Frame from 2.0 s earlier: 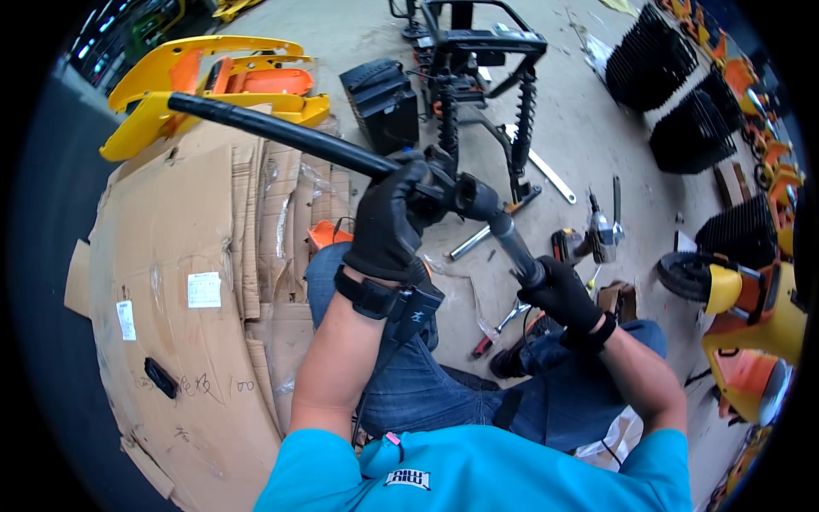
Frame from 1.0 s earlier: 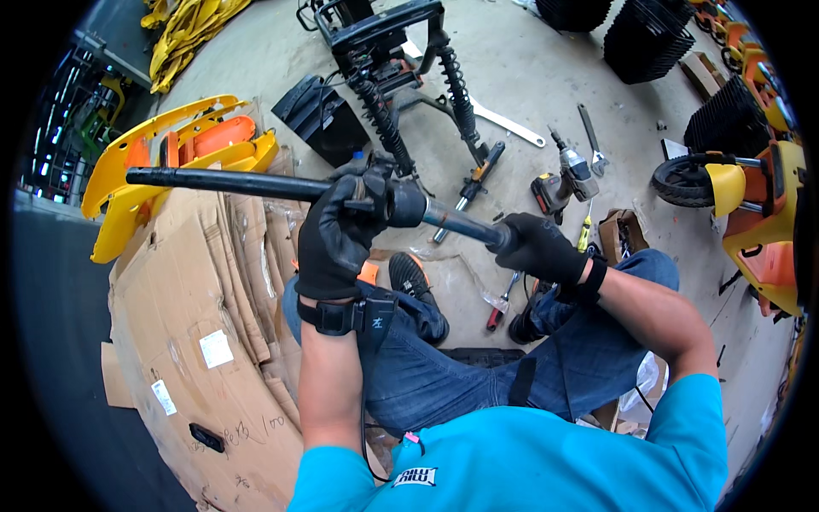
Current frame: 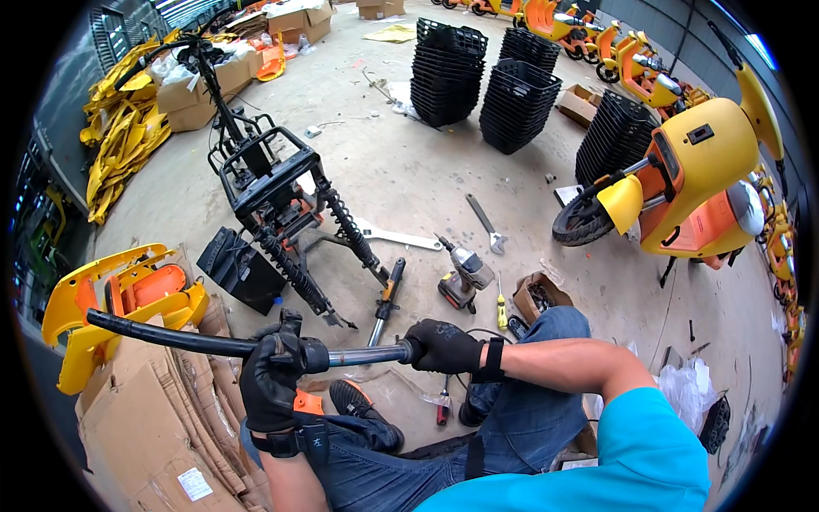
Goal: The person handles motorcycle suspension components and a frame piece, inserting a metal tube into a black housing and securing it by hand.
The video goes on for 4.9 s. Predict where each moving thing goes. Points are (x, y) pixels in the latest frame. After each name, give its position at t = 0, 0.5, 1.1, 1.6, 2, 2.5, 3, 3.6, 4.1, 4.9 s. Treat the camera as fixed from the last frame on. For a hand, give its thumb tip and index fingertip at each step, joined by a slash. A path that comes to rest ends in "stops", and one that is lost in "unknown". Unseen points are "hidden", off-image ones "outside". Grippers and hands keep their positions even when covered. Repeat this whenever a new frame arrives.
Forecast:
black steering stem with fork yoke: (225, 347) (227, 346) (226, 347) (226, 347) (226, 347) (231, 345) (231, 343) (240, 338) (234, 342) (233, 338)
chrome and black fork shock absorber: (409, 351) (409, 349) (407, 347) (407, 346) (407, 345) (413, 343) (425, 336) (429, 333) (416, 336) (424, 354)
right hand: (417, 363)/(410, 347) (416, 362)/(409, 346) (417, 359)/(409, 342) (418, 357)/(410, 340) (417, 356)/(408, 338) (420, 356)/(413, 338) (428, 349)/(424, 333) (429, 348)/(428, 330) (416, 353)/(414, 330) (436, 373)/(423, 354)

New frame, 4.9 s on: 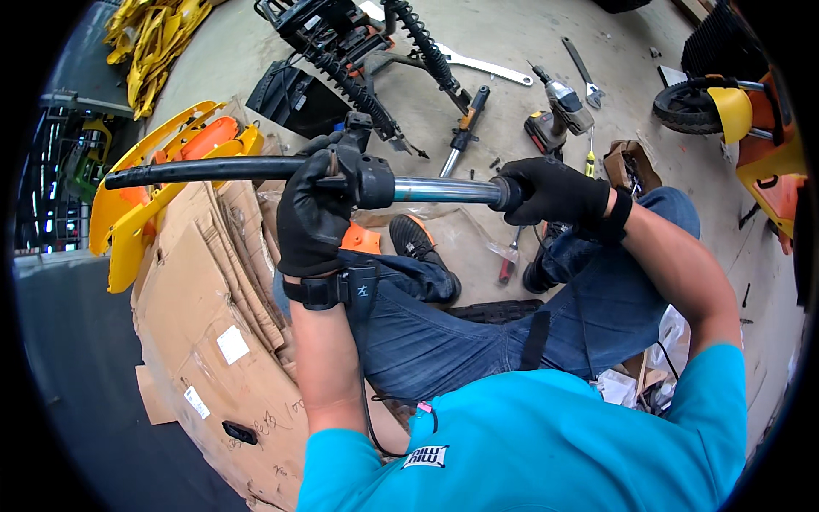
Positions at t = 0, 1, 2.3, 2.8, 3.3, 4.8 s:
black steering stem with fork yoke: (269, 168) (287, 143) (254, 192) (272, 188) (248, 195) (270, 151)
chrome and black fork shock absorber: (504, 193) (516, 171) (461, 139) (490, 101) (448, 106) (476, 193)
left hand: (318, 157)/(325, 134) (347, 134)/(341, 115) (284, 158)/(300, 132) (309, 154)/(322, 132) (288, 156)/(297, 154) (328, 137)/(347, 129)
right hand: (515, 220)/(503, 194) (510, 198)/(508, 173) (477, 142)/(468, 114) (507, 98)/(505, 16) (624, 21)/(621, 20) (437, 232)/(416, 183)

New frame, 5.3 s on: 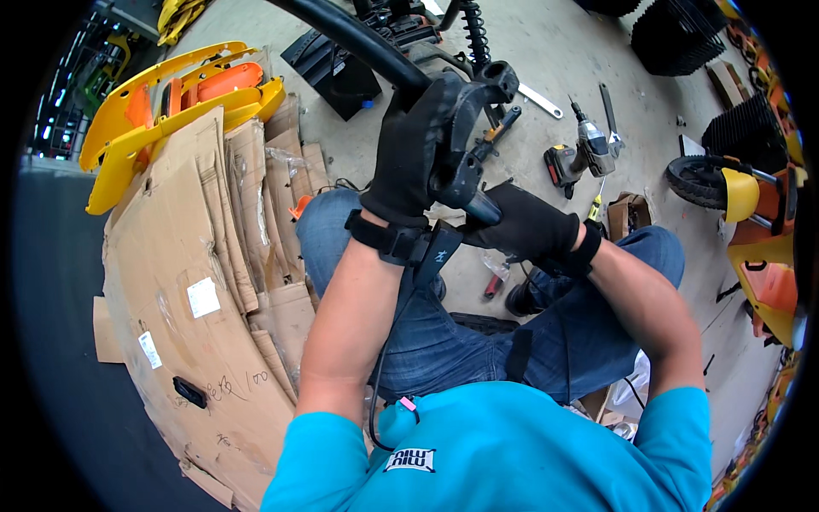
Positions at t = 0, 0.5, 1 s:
black steering stem with fork yoke: (399, 69) (388, 86) (380, 92)
chrome and black fork shock absorber: (493, 218) (516, 245) (532, 219)
left hand: (457, 105)/(455, 83) (458, 98)/(467, 79) (439, 93)/(450, 90)
right hand: (462, 240)/(475, 230) (491, 275)/(496, 260) (500, 239)/(498, 224)

